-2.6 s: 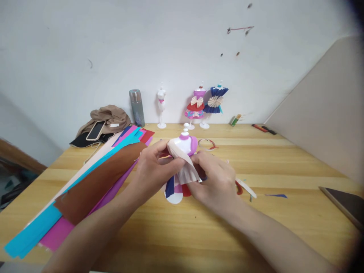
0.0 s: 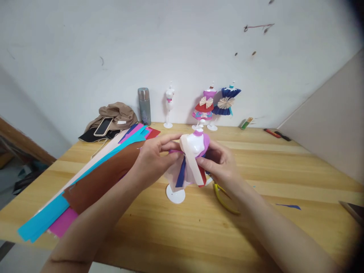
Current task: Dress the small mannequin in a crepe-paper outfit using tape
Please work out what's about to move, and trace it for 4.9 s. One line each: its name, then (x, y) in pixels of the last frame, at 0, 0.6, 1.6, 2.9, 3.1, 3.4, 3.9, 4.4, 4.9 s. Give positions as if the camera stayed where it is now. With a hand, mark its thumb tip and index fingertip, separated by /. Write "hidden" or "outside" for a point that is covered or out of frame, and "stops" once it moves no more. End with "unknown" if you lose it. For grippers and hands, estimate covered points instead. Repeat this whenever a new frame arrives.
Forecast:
small white mannequin in multicolored crepe-paper dress: (189, 159) (189, 162) (191, 162) (195, 160) (196, 160) (196, 159) (197, 158) stops
left hand: (186, 155)/(190, 137) (190, 150)/(188, 154) (178, 147)/(182, 147) (186, 150)/(188, 168) (189, 148)/(188, 166) (187, 157)/(196, 159) (196, 165)/(205, 157) (187, 158)/(200, 152) (183, 163)/(197, 170)
right hand: (192, 158)/(189, 145) (191, 162)/(186, 147) (193, 157)/(191, 145) (190, 158)/(192, 141) (188, 159)/(190, 141) (190, 156)/(193, 139) (193, 155)/(194, 136) stops

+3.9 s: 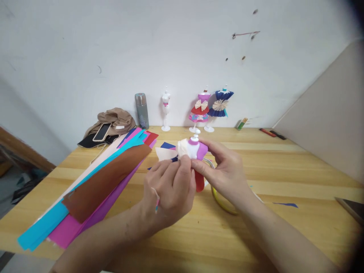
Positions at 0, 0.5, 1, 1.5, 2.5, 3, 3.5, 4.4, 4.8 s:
left hand: (189, 168)/(197, 160) (180, 162)/(193, 155) (177, 166)/(190, 173) unknown
right hand: (187, 158)/(187, 139) (183, 163)/(188, 140) (183, 160)/(189, 139) (191, 156)/(192, 137) (198, 155)/(198, 136) stops

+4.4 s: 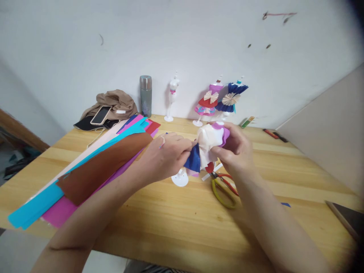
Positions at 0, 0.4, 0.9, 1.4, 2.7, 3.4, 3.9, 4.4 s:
left hand: (186, 148)/(183, 160) (190, 148)/(190, 155) (197, 150)/(193, 156) (202, 151)/(189, 156) (183, 150)/(186, 155) (191, 153)/(187, 159) (192, 147)/(185, 157) (186, 145)/(176, 159)

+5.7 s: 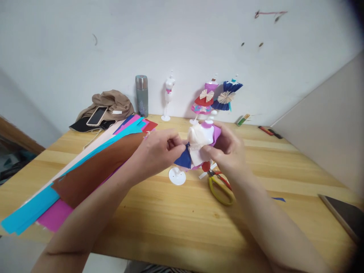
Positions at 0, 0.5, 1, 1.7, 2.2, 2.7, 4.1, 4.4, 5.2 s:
small white mannequin in multicolored crepe-paper dress: (196, 148) (197, 147) (198, 148) (203, 152) (203, 155) (204, 156) (196, 151) (195, 151) (194, 148)
left hand: (180, 147)/(177, 153) (198, 151)/(194, 152) (198, 153)/(193, 156) (204, 149)/(203, 150) (203, 142)/(202, 163) (203, 147)/(207, 147) (197, 146)/(201, 147) (194, 145)/(197, 144) (183, 151)/(193, 143)
right hand: (203, 146)/(202, 124) (200, 148)/(200, 124) (216, 151)/(198, 126) (206, 143)/(198, 128) (213, 137)/(198, 137) (217, 141)/(196, 133) (193, 150)/(192, 123) (191, 153)/(192, 122) (193, 146)/(193, 123)

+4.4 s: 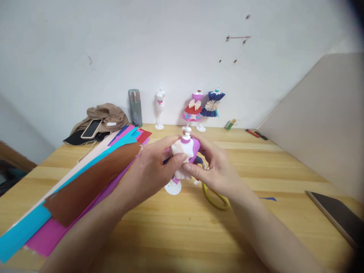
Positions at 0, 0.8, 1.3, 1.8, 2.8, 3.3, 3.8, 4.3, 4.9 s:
small white mannequin in multicolored crepe-paper dress: (183, 159) (183, 156) (183, 156) (177, 151) (133, 177) (138, 172) (167, 152) (167, 153) (170, 152)
left hand: (182, 153)/(185, 152) (173, 159)/(182, 151) (186, 155)/(184, 154) (181, 148)/(180, 145) (126, 137)/(145, 148) (141, 150)/(147, 152) (168, 138)/(165, 144) (170, 137)/(162, 148) (175, 143)/(172, 145)
right hand: (180, 161)/(179, 132) (182, 154)/(180, 132) (179, 155)/(180, 130) (186, 154)/(184, 127) (191, 155)/(188, 157) (178, 172)/(174, 178) (185, 169)/(188, 169) (188, 155)/(186, 160) (189, 154)/(187, 160)

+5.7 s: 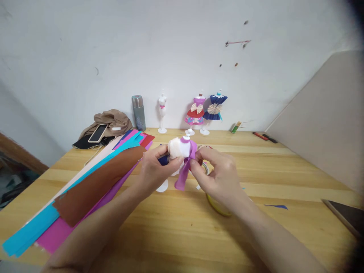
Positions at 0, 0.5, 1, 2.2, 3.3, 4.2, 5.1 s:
small white mannequin in multicolored crepe-paper dress: (180, 159) (175, 155) (177, 156) (177, 154) (181, 158) (184, 154) (186, 149)
left hand: (182, 158)/(178, 161) (178, 153)/(176, 154) (178, 155)/(171, 160) (176, 155)/(178, 154) unknown
right hand: (193, 160)/(198, 171) (177, 165)/(192, 172) (189, 167)/(191, 178) (180, 165)/(176, 170) (177, 160)/(177, 153) (183, 154)/(184, 149) (186, 150)/(189, 148)

